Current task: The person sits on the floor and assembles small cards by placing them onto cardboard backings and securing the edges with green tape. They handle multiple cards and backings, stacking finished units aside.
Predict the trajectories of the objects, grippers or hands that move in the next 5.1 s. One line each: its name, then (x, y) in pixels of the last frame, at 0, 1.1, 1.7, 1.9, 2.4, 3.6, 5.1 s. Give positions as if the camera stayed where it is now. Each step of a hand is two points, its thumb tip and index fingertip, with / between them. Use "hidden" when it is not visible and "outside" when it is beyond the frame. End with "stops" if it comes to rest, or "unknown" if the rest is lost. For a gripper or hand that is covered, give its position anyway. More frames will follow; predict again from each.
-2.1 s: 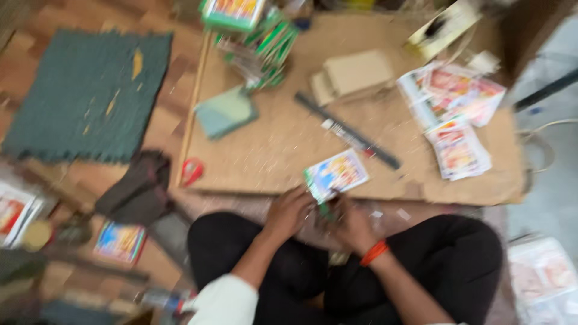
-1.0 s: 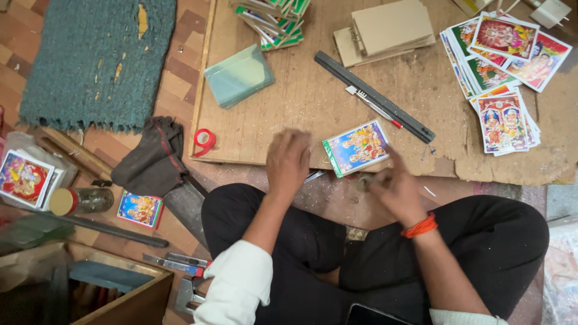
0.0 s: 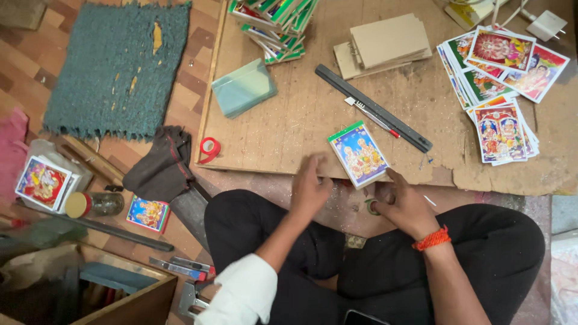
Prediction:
green tape roll: (374, 206) (361, 194) (366, 195) (369, 192) hidden hidden hidden
left hand: (329, 179)/(327, 154) (340, 191)/(344, 192) (321, 165)/(319, 166) (323, 161)/(320, 160) (323, 160)/(320, 160) (325, 157)/(314, 141) (276, 146)/(281, 132)
right hand: (374, 208)/(389, 172) (361, 201)/(362, 187) (363, 201)/(361, 191) (366, 196)/(366, 188) (369, 197)/(360, 185) (368, 200)/(357, 185) (366, 200)/(355, 184)

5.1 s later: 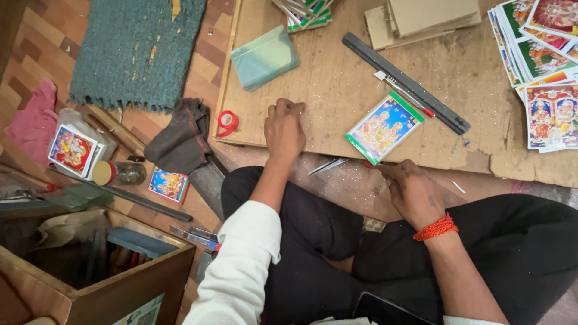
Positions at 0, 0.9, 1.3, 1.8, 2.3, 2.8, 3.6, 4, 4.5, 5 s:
deity card with green tape edges: (385, 128) (385, 128) (385, 128) (385, 127) (386, 129) (383, 130) (383, 130) (383, 129) (383, 131) (367, 107)
green tape roll: hidden (393, 175) (393, 175) (392, 178) (391, 179) (395, 180) (395, 180) (393, 185) (394, 182) (418, 157)
left hand: (297, 121)/(303, 106) (294, 114)/(294, 112) (309, 125)/(309, 119) (352, 159)/(354, 151) (371, 174)/(373, 168) (368, 178)/(372, 172) (371, 175)/(376, 167) (373, 175)/(380, 166) (329, 130)/(332, 113) (361, 148)/(364, 109)
right hand: (390, 183)/(379, 166) (391, 182)/(384, 162) (389, 179)/(397, 146) (391, 183)/(397, 145) (387, 185)/(389, 152) (392, 182)/(387, 155) (392, 184)/(387, 155) (392, 188)/(387, 155) (388, 184)/(389, 154) (417, 158)/(441, 128)

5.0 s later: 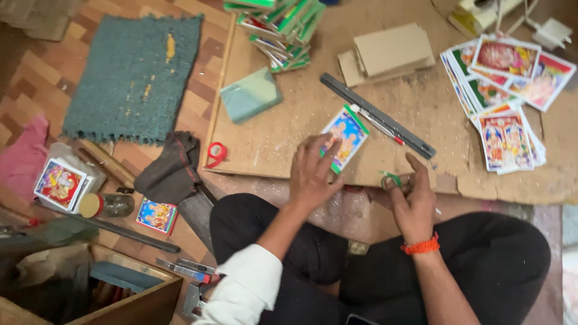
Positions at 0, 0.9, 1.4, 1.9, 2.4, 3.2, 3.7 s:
deity card with green tape edges: (343, 137) outside outside outside outside hidden hidden
green tape roll: (391, 181) (385, 178) (406, 178) (412, 176) stops
brown cardboard backing: (392, 48) (392, 48) (396, 44) (353, 105) (344, 157) (353, 157) (352, 158)
red deity picture card: (505, 141) (505, 141) (505, 141) (502, 135) (525, 126) (438, 125) (468, 121)
left hand: (340, 175)/(340, 140) (304, 38)/(299, 15) (376, 81)/(369, 57) (322, 115)/(331, 135) (324, 187)/(322, 157) (323, 167)/(323, 153) (319, 163)/(317, 151)
right hand: (391, 182)/(409, 155) (385, 183)/(402, 153) (409, 177)/(400, 170) (477, 162)/(509, 134) (555, 131)/(561, 132) (455, 130)/(458, 123) (479, 138)/(492, 128)

